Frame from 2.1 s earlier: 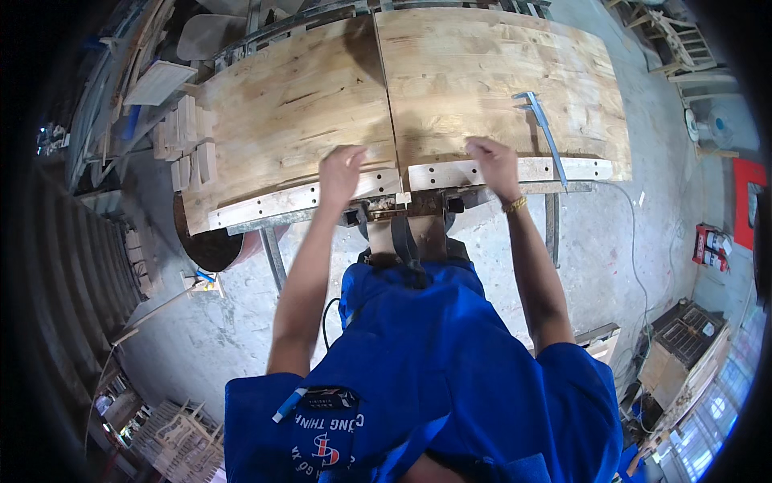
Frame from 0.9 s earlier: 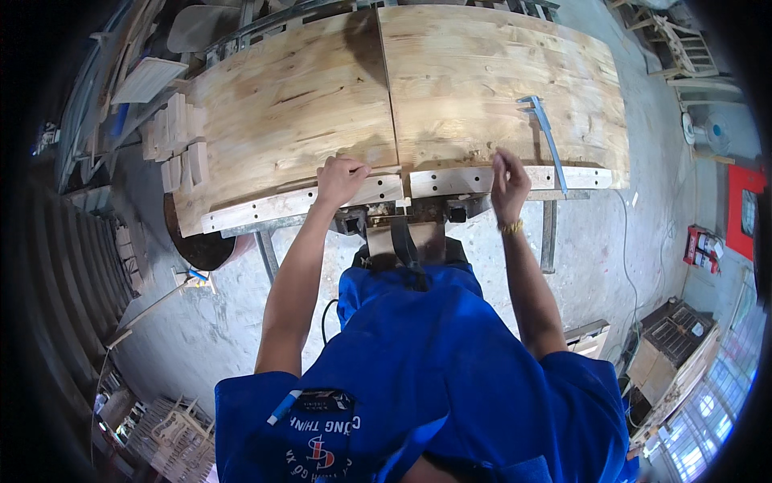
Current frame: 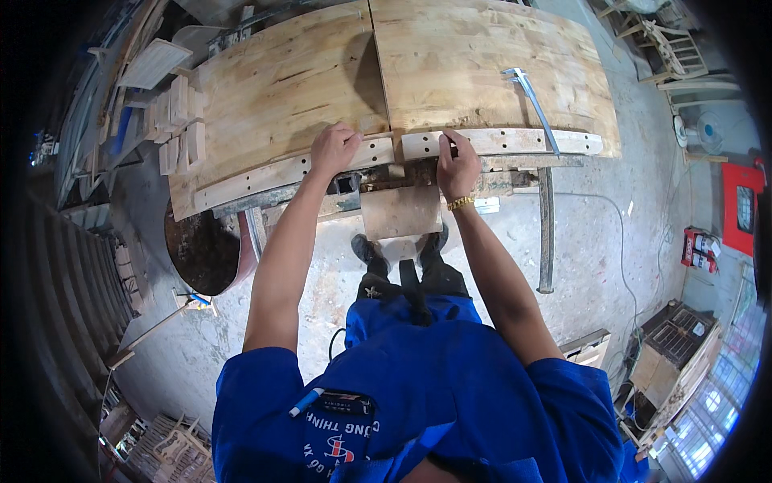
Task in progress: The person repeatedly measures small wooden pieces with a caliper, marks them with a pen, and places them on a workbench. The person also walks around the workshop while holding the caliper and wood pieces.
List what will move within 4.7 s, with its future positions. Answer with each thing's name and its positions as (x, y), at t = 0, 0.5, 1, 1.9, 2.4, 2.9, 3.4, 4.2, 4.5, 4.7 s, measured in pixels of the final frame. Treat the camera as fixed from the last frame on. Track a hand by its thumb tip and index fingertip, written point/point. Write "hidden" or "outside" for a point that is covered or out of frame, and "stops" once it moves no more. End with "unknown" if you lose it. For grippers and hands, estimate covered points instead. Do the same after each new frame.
steel vernier caliper: (536, 104) (536, 104) (536, 104) (531, 99) (533, 44) (560, 13) (559, 4) outside outside outside
tapered wooden dowel: (330, 146) (330, 146) (330, 142) (329, 150) (300, 111) (232, 105) (235, 107) (243, 101) (231, 99) (230, 102)
wooden sliding saw table with fence: (384, 72) (382, 73) (386, 72) (385, 4) stops
left hand: (362, 135)/(356, 139) (361, 134)/(356, 137) (360, 132)/(355, 134) (360, 145)/(358, 137) (341, 119)/(363, 85) (295, 116)/(328, 41) (299, 122)/(323, 44) (315, 123)/(336, 40) (311, 114)/(325, 39) (314, 112)/(322, 41)
right hand: (445, 135)/(447, 130) (443, 135)/(446, 130) (443, 133)/(447, 128) (524, 102)/(531, 93) (540, 76)/(546, 40) (570, 66)/outside (563, 65)/outside (571, 72)/outside (579, 51)/outside (583, 45)/outside

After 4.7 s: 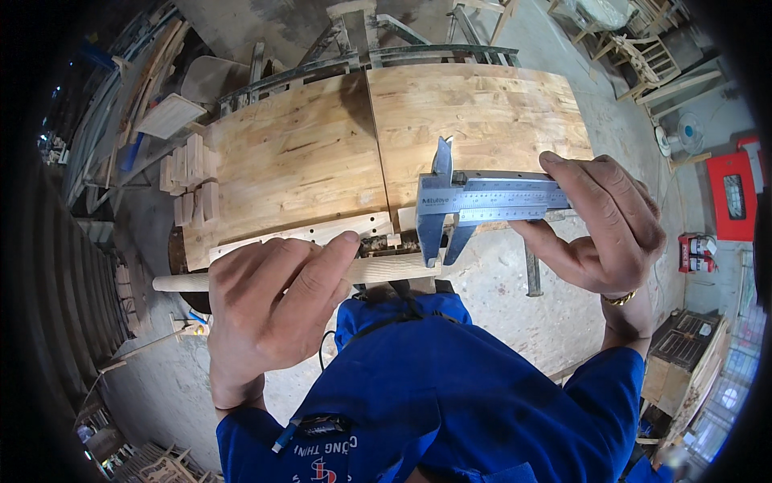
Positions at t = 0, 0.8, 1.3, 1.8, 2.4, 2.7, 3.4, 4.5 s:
steel vernier caliper: (516, 196) (514, 197) (510, 195) (510, 192) (498, 145) (521, 147) (517, 163) (517, 160)
tapered wooden dowel: (293, 275) (296, 278) (295, 281) (296, 281) (307, 235) (334, 206) (334, 218) (334, 220)
left hand: (344, 279)/(344, 236) (342, 279)/(341, 245) (340, 283)/(340, 247) (344, 281)/(341, 245) (352, 230)/(356, 214) (366, 202)/(366, 193) (363, 214)/(363, 209) (366, 216)/(367, 209)
right hand: (520, 213)/(551, 159) (520, 219)/(550, 159) (511, 230)/(541, 155) (513, 222)/(542, 155) (500, 163)/(508, 132) (515, 148)/(522, 146) (494, 161)/(500, 144) (305, 406)/(296, 394)

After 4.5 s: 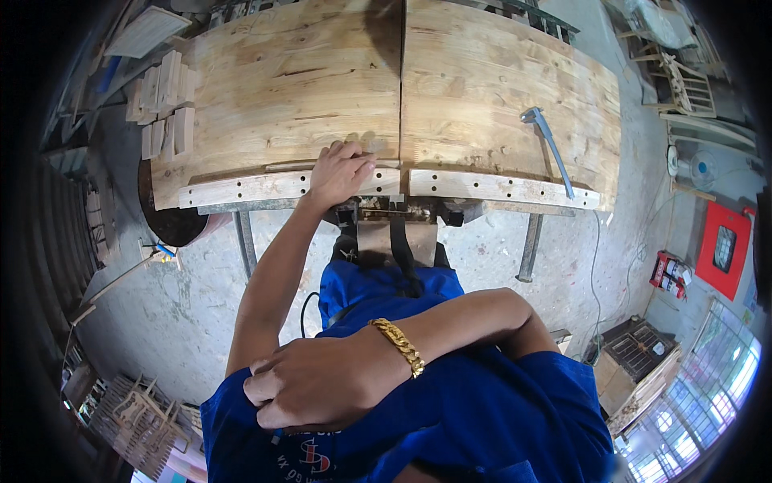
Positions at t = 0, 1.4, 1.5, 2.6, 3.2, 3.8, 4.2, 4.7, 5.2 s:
blue and white pen: hidden (416, 165) (416, 165) (414, 162) (413, 160) (488, 165) (522, 343) (417, 393) (344, 415)
left hand: (371, 167)/(373, 157) (372, 176)/(371, 155) (372, 176)/(372, 155) (369, 176)/(370, 154) (369, 175)/(370, 154) (374, 177)/(372, 153) (378, 196)/(374, 156) (366, 191)/(370, 155) (365, 189)/(367, 156)
right hand: (298, 426)/(287, 410) (422, 170)/(426, 164) (422, 170)/(425, 164) (422, 169)/(424, 165) (433, 164)/(432, 163) (493, 183)/(496, 151) (595, 367)/(581, 373) (369, 480)/outside (475, 178)/(465, 171)

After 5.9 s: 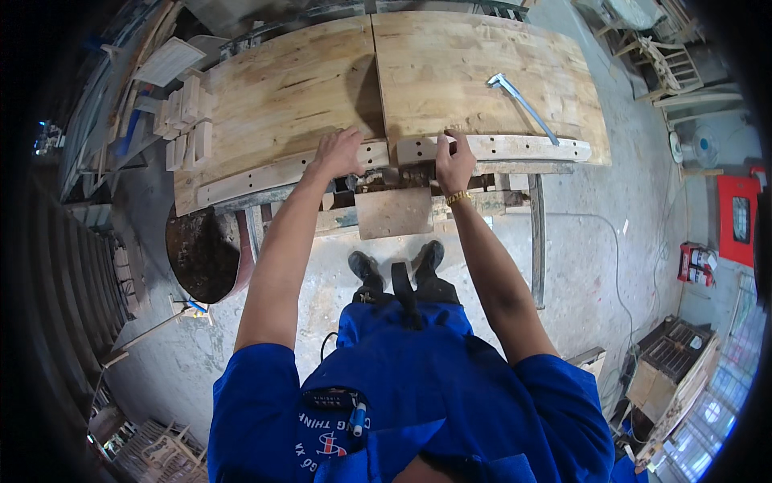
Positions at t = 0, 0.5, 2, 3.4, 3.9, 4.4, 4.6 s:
tapered wooden dowel: (329, 149) (327, 147) (324, 151) (310, 143) (330, 150) (325, 154) (324, 153)
left hand: (356, 170)/(357, 142) (358, 169)/(355, 142) (361, 150)/(357, 141) (350, 146)/(354, 122) (361, 142)/(362, 139) (353, 147)/(352, 146) (352, 147)/(351, 145)
right hand: (440, 135)/(446, 131) (437, 134)/(447, 129) (427, 141)/(430, 139) (446, 114)/(426, 115) (450, 139)/(445, 141) (442, 143)/(440, 144) (441, 143)/(439, 145)

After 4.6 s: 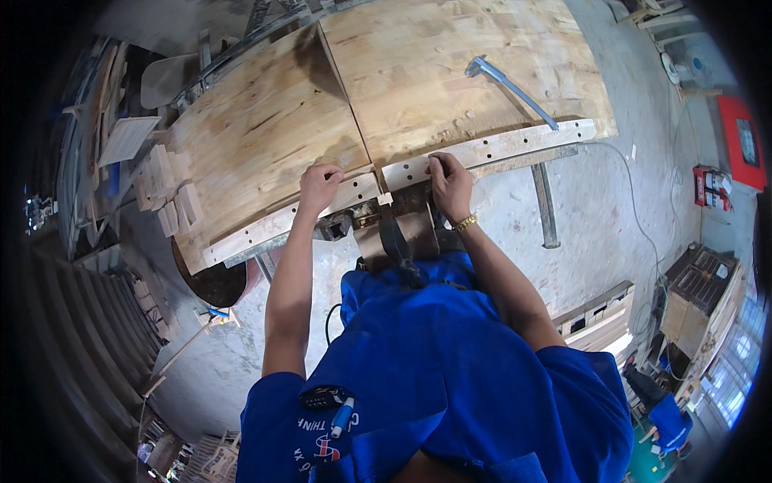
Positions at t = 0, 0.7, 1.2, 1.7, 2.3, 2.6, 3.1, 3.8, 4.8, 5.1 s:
right hand: (434, 158)/(432, 157) (434, 158)/(433, 158) (434, 158)/(432, 157) (435, 150)/(434, 152) (435, 148)/(434, 146) (433, 149)/(434, 147) (433, 146)/(435, 143) (432, 146)/(433, 144) (432, 150)/(429, 155) (392, 153)/(389, 164)

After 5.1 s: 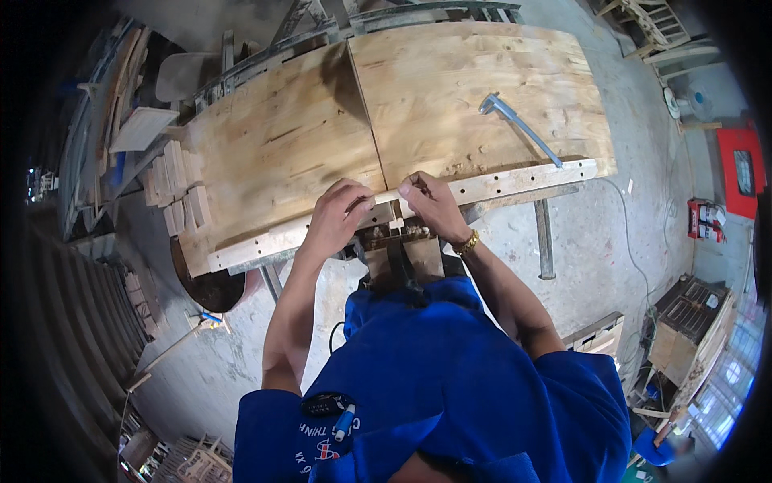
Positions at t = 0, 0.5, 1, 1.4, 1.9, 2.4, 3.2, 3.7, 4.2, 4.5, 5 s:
steel vernier caliper: (523, 126) (523, 126) (523, 126) (523, 126) (523, 126) (523, 126) (526, 125) (495, 300) (315, 340) (211, 305) (206, 362)
tapered wooden dowel: (332, 211) (314, 204) (300, 208) (300, 208) (300, 208) (300, 208) (300, 208) (306, 216) (152, 255) (58, 193) (55, 184)
small wooden offcut: (404, 190) (463, 184) (456, 209) hidden hidden hidden hidden hidden hidden hidden hidden
left hand: (367, 202)/(367, 193) (341, 195)/(339, 189) (433, 219)/(431, 197) (437, 249)/(440, 240) (466, 186)/(460, 183) (479, 153)/(474, 151) (246, 217)/(240, 210) (305, 216)/(306, 212) (163, 251)/(169, 247) (70, 175)/(75, 177) (191, 314)/(194, 315)
right hand: (409, 182)/(405, 192) (474, 175)/(460, 182) (474, 197)/(441, 192) (461, 239)/(431, 236) (490, 196)/(475, 185) (504, 220)/(499, 216) (557, 154)/(560, 151) (506, 291)/(508, 282) (337, 348)/(346, 339) (243, 323)/(249, 315) (230, 357)/(231, 347)

